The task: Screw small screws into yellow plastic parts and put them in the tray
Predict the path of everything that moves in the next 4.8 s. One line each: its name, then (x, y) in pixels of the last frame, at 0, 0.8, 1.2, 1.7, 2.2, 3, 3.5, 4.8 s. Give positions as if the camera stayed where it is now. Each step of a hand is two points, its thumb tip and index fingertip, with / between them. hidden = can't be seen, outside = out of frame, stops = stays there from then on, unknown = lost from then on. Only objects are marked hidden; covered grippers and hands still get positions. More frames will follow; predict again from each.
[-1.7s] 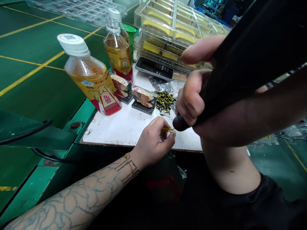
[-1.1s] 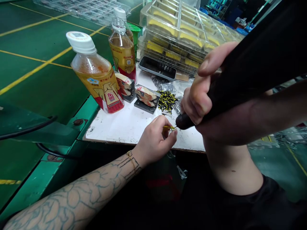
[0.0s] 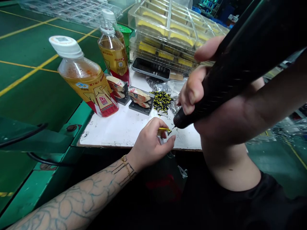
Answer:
black electric screwdriver: (242, 57) outside stops
flat yellow plastic part: (164, 129) (159, 123) (162, 127) (161, 129) (157, 124) (167, 129) (169, 134) hidden
small black and yellow clip: (169, 132) (167, 123) (170, 129) (169, 129) (166, 123) hidden hidden hidden
left hand: (173, 137)/(168, 131) (163, 126)/(163, 123) (164, 132)/(164, 128) (162, 132)/(164, 130) (161, 123)/(158, 124) (175, 129)/(172, 132) (176, 131)/(176, 133) unknown

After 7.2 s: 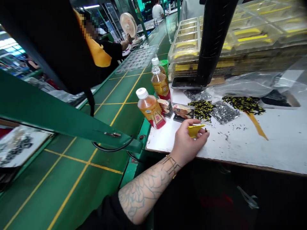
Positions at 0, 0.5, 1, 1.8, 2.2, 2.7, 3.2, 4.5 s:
flat yellow plastic part: (195, 130) (195, 130) (196, 129) (210, 140) (209, 138) (210, 138) (210, 138) (207, 138)
small black and yellow clip: hidden hidden hidden (221, 134) (219, 132) (218, 132) (218, 132) (215, 137)
left hand: (209, 133)/(200, 123) (210, 134)/(201, 124) (210, 134)/(200, 122) (217, 143)/(220, 141) (213, 139)/(219, 139) (213, 139)/(219, 139) (213, 138)/(219, 140) (211, 138)/(208, 139)

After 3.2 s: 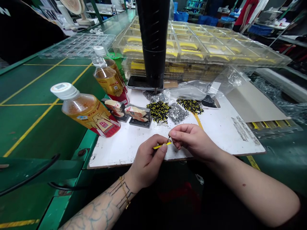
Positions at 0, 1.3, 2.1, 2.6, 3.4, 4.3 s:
flat yellow plastic part: (162, 146) (159, 146) (159, 145) (158, 145) (156, 142) (149, 137)
small black and yellow clip: (169, 138) (166, 144) hidden hidden (164, 139) hidden
left hand: (165, 145)/(170, 146) (164, 146)/(162, 147) (164, 144)/(164, 138) (163, 143)/(164, 136) (160, 140)/(160, 136) (156, 137)/(151, 130)
right hand: (169, 134)/(171, 139) (165, 140)/(172, 147) (165, 139)/(168, 147) (166, 139)/(168, 150) unknown

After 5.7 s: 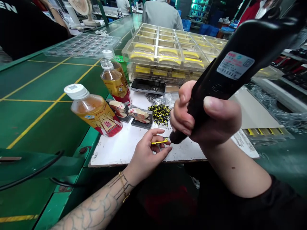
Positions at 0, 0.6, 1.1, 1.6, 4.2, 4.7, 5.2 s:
black electric screwdriver: (225, 73) (212, 78) (212, 80) (211, 81) (203, 101) (207, 100) (227, 82)
flat yellow plastic part: (160, 142) (160, 144) (160, 144) (160, 143) (169, 148) stops
small black and yellow clip: (166, 139) (167, 142) (167, 142) (166, 141) hidden hidden (174, 147)
left hand: (171, 148)/(163, 133) (171, 147)/(166, 135) (171, 147)/(166, 135) (170, 146)/(165, 135) (176, 148)/(177, 145) (176, 148)/(176, 145) (176, 150)/(175, 140)
right hand: (207, 95)/(189, 102) (193, 103)/(182, 105) (192, 101)/(182, 105) (190, 103)/(182, 105) unknown

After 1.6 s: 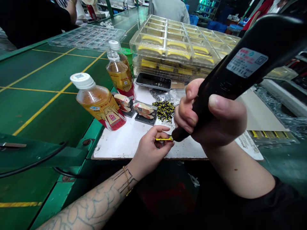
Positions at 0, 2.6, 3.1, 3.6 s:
black electric screwdriver: (233, 72) (239, 86) (244, 84) (255, 70)
flat yellow plastic part: (164, 139) (173, 144) stops
small black and yellow clip: (170, 137) hidden hidden (178, 144)
left hand: (175, 143)/(169, 131) (181, 145)/(181, 142) (180, 145)/(180, 142) (181, 147)/(180, 137)

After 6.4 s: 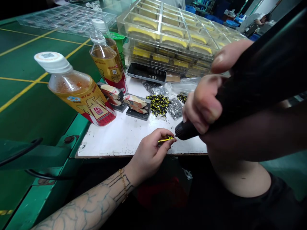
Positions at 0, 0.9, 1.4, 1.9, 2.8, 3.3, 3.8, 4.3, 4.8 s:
black electric screwdriver: hidden hidden (226, 65) (223, 65) (236, 77) (244, 85) (253, 55) (255, 46) (252, 46)
flat yellow plastic part: (165, 139) (155, 132) (158, 137) (159, 138) (163, 139) (163, 140) (164, 139) stops
left hand: (172, 140)/(174, 139) (170, 138)/(161, 123) (170, 140)/(164, 128) (170, 142)/(164, 130) (171, 140)/(172, 138) (171, 140)/(172, 139) (171, 138)/(174, 136) stops

